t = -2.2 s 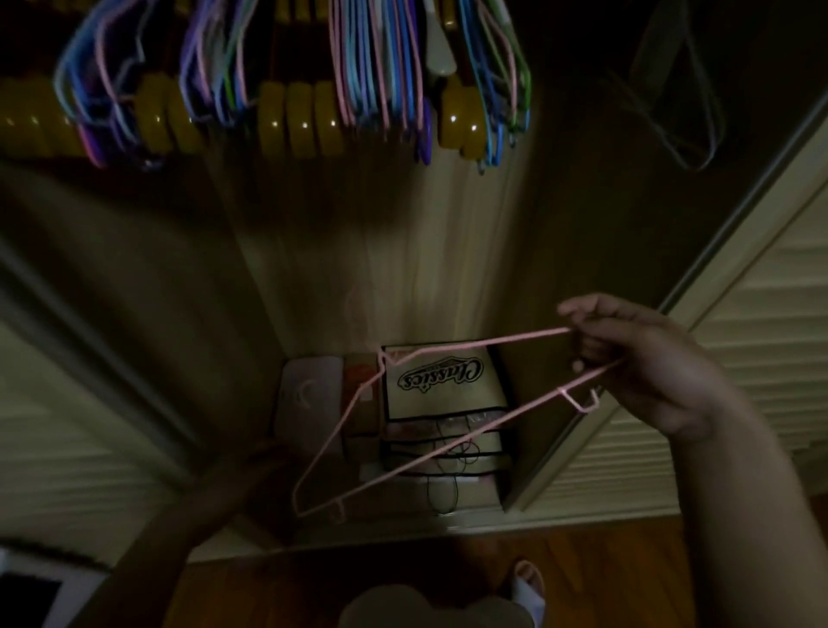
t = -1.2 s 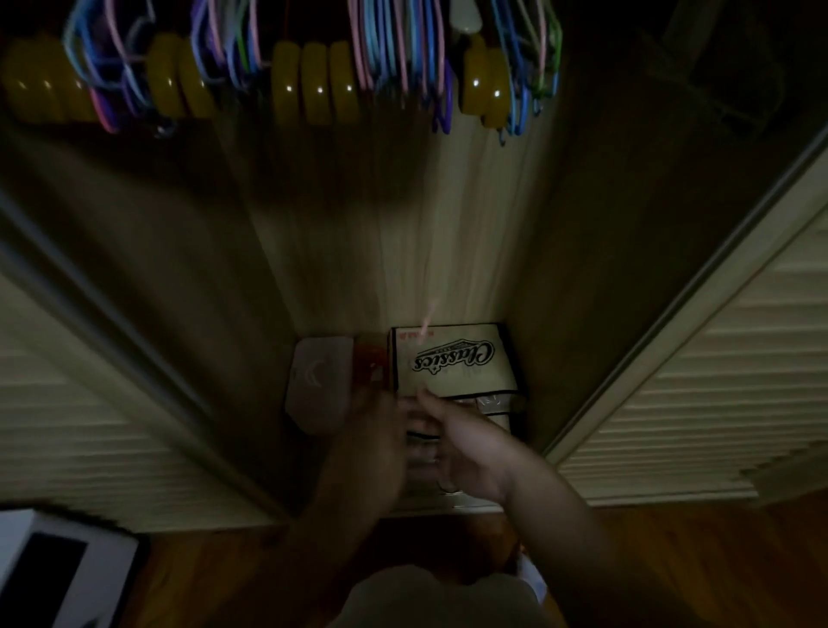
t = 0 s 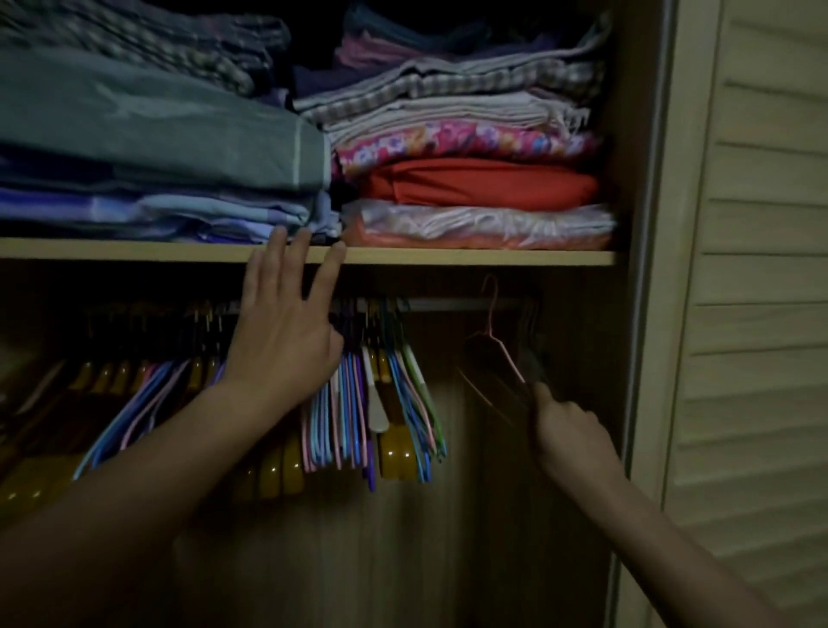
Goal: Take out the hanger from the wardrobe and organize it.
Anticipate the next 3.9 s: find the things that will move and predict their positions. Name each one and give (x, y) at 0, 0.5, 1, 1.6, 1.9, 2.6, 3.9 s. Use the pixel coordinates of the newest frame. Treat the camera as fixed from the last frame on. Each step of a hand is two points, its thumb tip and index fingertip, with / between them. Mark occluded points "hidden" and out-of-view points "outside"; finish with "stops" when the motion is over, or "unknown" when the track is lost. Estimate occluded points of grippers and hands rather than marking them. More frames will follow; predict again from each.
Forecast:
pink wire hanger: (499, 368) (528, 374) (510, 363) (520, 362) (543, 393) stops
white plastic hanger: (413, 365) (413, 365) (413, 365) (413, 365) (413, 365) (427, 370) (426, 384)
right hand: (534, 428)/(528, 376) (558, 419)/(549, 370) (535, 402)/(524, 355) (487, 390)/(492, 379) (425, 402)/(429, 403) (435, 387)/(433, 400) (447, 386)/(448, 388)

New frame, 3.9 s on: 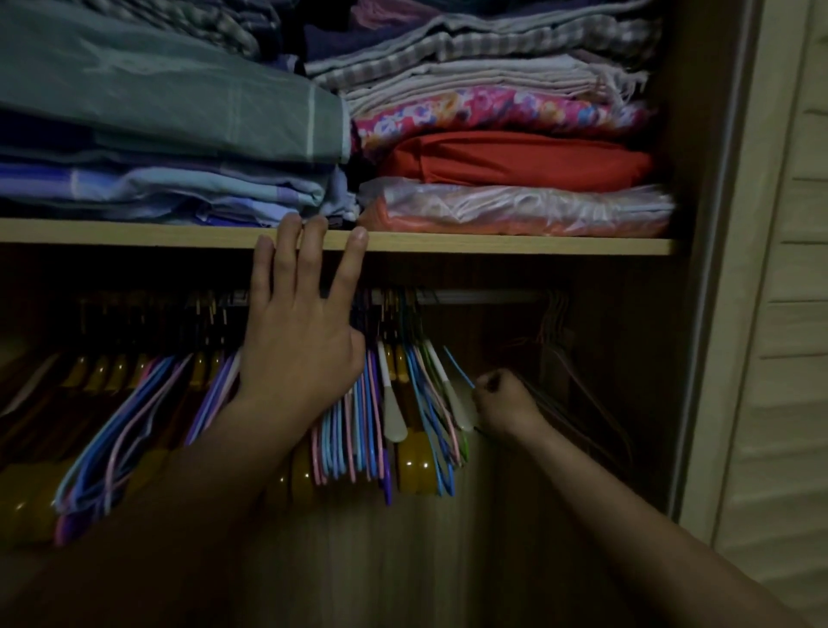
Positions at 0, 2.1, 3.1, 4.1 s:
blue wire hanger: (463, 373) outside (561, 394) (559, 358)
left hand: (352, 323)/(347, 224) outside (371, 307)/(372, 208) (367, 302)/(353, 218)
right hand: (472, 388)/(474, 391) outside (592, 445)/(590, 465) (519, 401)/(522, 390)

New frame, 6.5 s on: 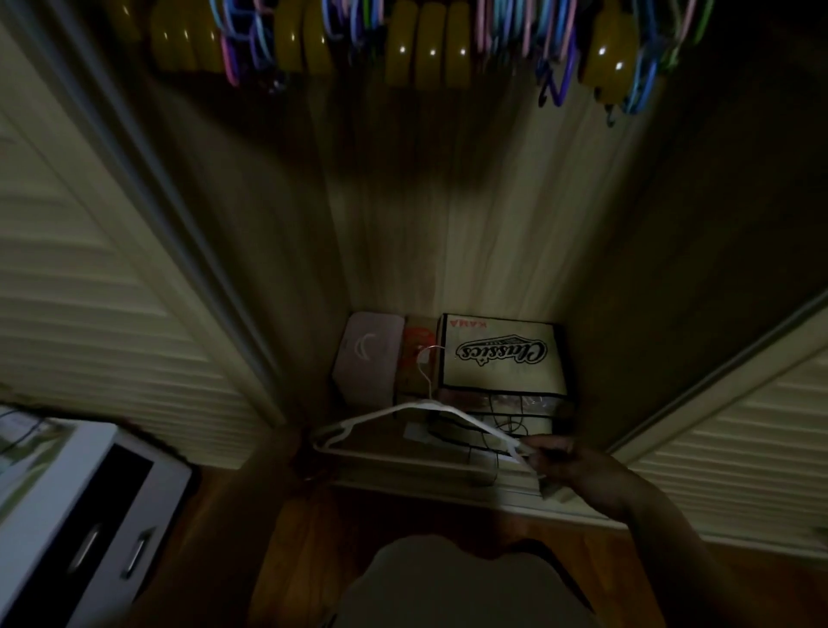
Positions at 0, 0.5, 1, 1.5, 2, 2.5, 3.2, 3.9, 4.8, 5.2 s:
white plastic hanger: (427, 430) (452, 402) (252, 305) (57, 160) (22, 147) (8, 125) (22, 112) (44, 116) (139, 61) outside
bunch of wooden and colored hangers: (220, 32) (220, 32) (220, 32) outside outside outside outside outside outside outside
right hand: (531, 453)/(515, 442) (557, 394)/(541, 385) (416, 227)/(392, 205) outside outside outside outside outside outside outside

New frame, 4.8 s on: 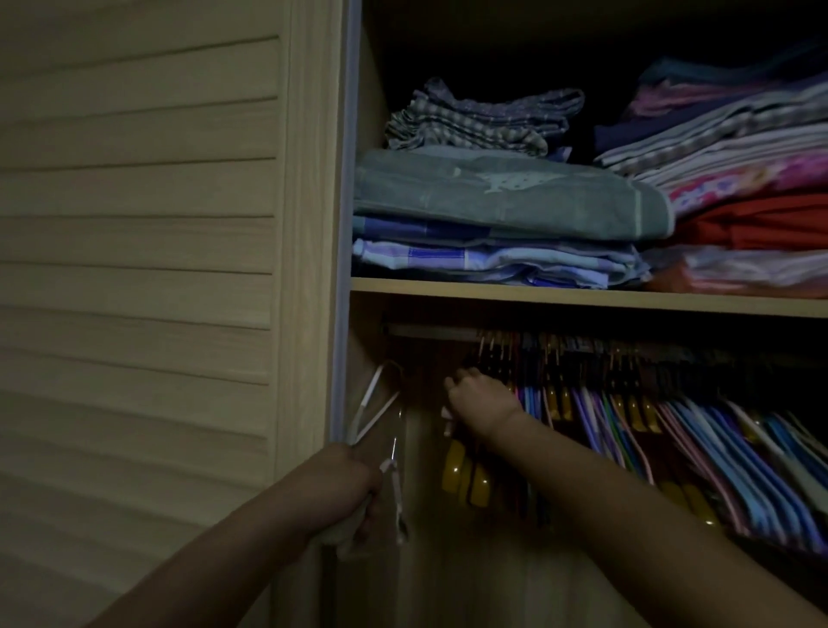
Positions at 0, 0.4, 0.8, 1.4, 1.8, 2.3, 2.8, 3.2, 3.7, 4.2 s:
white plastic hanger: (375, 502) (397, 417) (413, 383) (401, 437) (402, 447) (402, 417) (400, 387) (388, 387) (386, 402) (386, 402)
bunch of wooden and colored hangers: (502, 434) (496, 440) (508, 430) (500, 440) (481, 439) (496, 444) stops
left hand: (368, 493)/(376, 508) (403, 397)/(405, 394) (424, 377)/(420, 374) (398, 463)/(414, 431) (393, 474)/(396, 433) (400, 450)/(401, 439) (410, 396)/(398, 369) (393, 402)/(382, 373) (575, 445)/(605, 454) (784, 488)/(801, 495)
right hand: (452, 411)/(450, 379) (487, 429)/(472, 389) (532, 427)/(512, 397) (429, 356)/(439, 375) (436, 362)/(435, 385) (460, 352)/(465, 394) (489, 376)/(499, 408) (483, 380)/(497, 415) (638, 434)/(646, 461) outside

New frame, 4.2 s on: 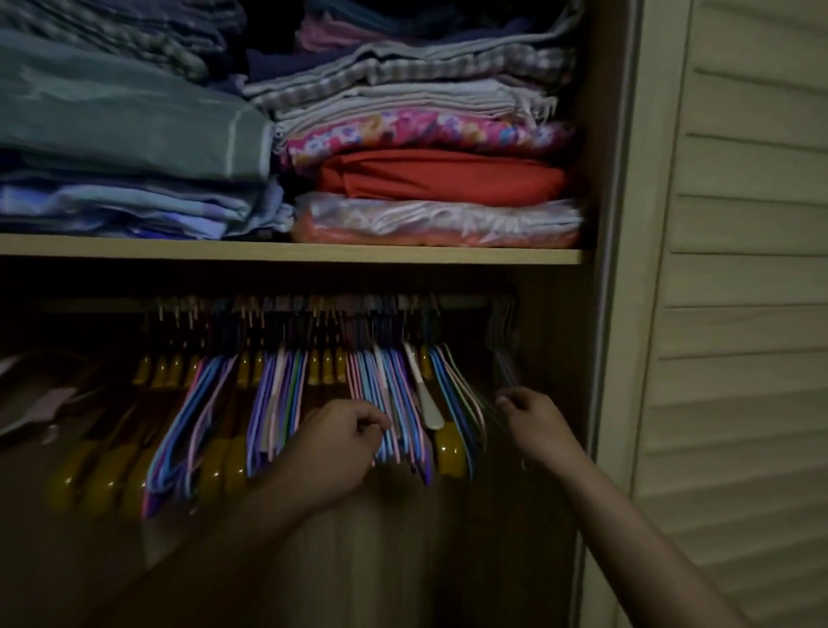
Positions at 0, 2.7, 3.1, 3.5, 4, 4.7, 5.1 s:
bright green wire hanger: hidden hidden (515, 567) (506, 485) (500, 362) (501, 364) (512, 389)
right hand: (500, 399)/(493, 398) outside outside (561, 565)/(559, 594) (534, 402)/(534, 415) (524, 402)/(519, 393) (483, 379)/(475, 391)

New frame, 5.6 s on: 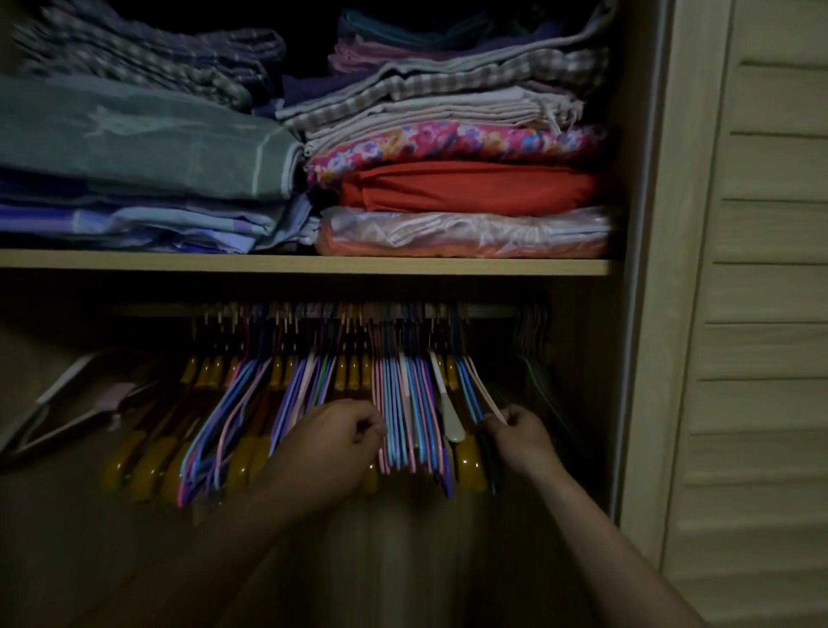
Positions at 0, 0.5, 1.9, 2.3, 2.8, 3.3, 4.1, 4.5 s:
pale green wire hanger: (485, 395) (459, 394) (476, 345) (464, 581) outside outside outside (520, 446)
left hand: (381, 422)/(392, 431) (374, 415)/(382, 425) (344, 406)/(356, 414) outside outside outside outside (388, 488)/(416, 485)
right hand: (486, 414)/(485, 418) (459, 418)/(451, 417) (495, 349)/(490, 357) (494, 564)/(500, 565) outside outside outside (553, 514)/(556, 533)

